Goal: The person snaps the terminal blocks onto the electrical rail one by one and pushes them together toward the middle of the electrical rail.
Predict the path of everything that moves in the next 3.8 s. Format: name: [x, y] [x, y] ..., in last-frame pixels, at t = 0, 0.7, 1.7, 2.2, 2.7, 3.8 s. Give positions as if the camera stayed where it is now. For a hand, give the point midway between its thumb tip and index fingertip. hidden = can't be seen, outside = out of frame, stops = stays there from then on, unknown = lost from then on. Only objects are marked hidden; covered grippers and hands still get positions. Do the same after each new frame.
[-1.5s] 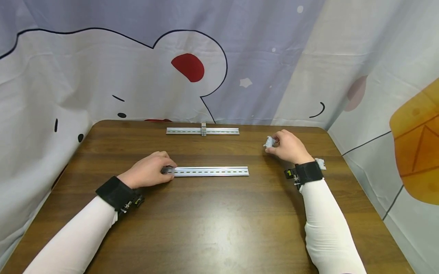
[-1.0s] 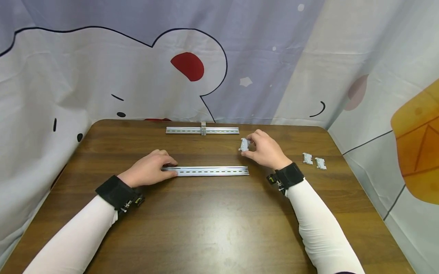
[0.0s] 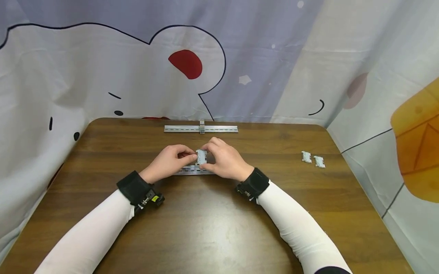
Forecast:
left hand: [195, 156] [194, 156] [193, 156] [188, 162] [187, 169] [186, 171]

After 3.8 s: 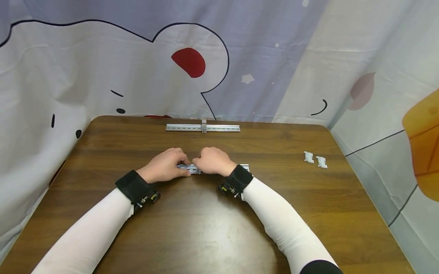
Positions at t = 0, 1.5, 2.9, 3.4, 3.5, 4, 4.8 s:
right hand: [197, 163] [199, 169] [239, 150] [275, 142] [282, 142] [301, 147] [301, 151]

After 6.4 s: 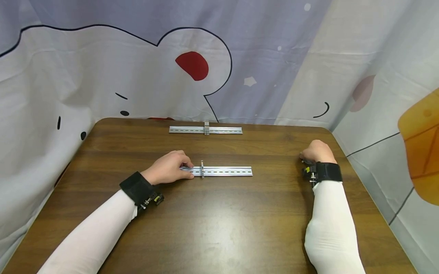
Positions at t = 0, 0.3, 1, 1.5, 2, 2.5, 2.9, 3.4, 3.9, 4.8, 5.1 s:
small gray terminal block: hidden [290, 154] [251, 144] [229, 152] [213, 162] [211, 167] [208, 169] [208, 174] [211, 179] [216, 169] [215, 168]
left hand: [191, 171] [191, 171] [192, 168] [193, 160] [199, 161] [202, 167] [201, 167] [202, 170] [203, 172] [194, 168] [194, 170]
right hand: [300, 157] [285, 150] [247, 144] [226, 151] [210, 161] [206, 166] [206, 166] [210, 174] [212, 176] [218, 166] [216, 163]

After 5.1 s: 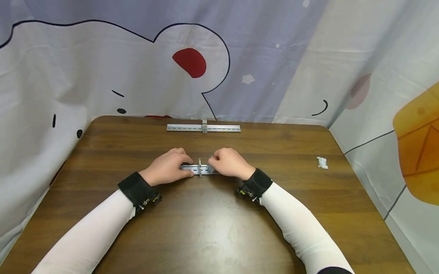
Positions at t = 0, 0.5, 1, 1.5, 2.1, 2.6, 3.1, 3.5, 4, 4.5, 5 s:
right hand: [214, 161] [210, 161] [207, 164] [206, 167] [205, 167] [206, 167] [206, 167] [206, 169] [207, 168] [211, 161] [236, 149]

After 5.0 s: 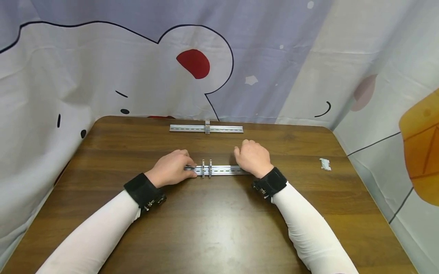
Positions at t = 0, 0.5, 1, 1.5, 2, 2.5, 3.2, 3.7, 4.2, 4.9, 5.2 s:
small gray terminal block: [325, 164] [325, 164] [324, 163] [322, 162] [321, 160] [321, 159] [295, 148] [266, 142] [238, 141] [218, 148] [212, 153]
left hand: [195, 170] [195, 170] [195, 170] [195, 170] [195, 170] [195, 170] [195, 170] [195, 170] [195, 169] [196, 160] [198, 155]
right hand: [239, 149] [280, 145] [313, 150] [322, 161] [321, 163] [321, 161] [294, 154] [265, 145] [238, 144] [218, 151] [213, 156]

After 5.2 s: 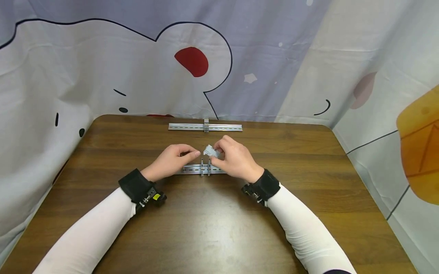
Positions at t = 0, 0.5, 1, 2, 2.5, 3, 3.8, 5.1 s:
small gray terminal block: [211, 151] [207, 157] [207, 158] [207, 167] [208, 168] [217, 158] [217, 166] [215, 171]
left hand: [197, 154] [198, 159] [197, 159] [199, 164] [200, 164] [197, 162] [194, 169] [194, 170]
right hand: [212, 154] [207, 158] [206, 159] [208, 168] [211, 167] [218, 157] [218, 161] [214, 166]

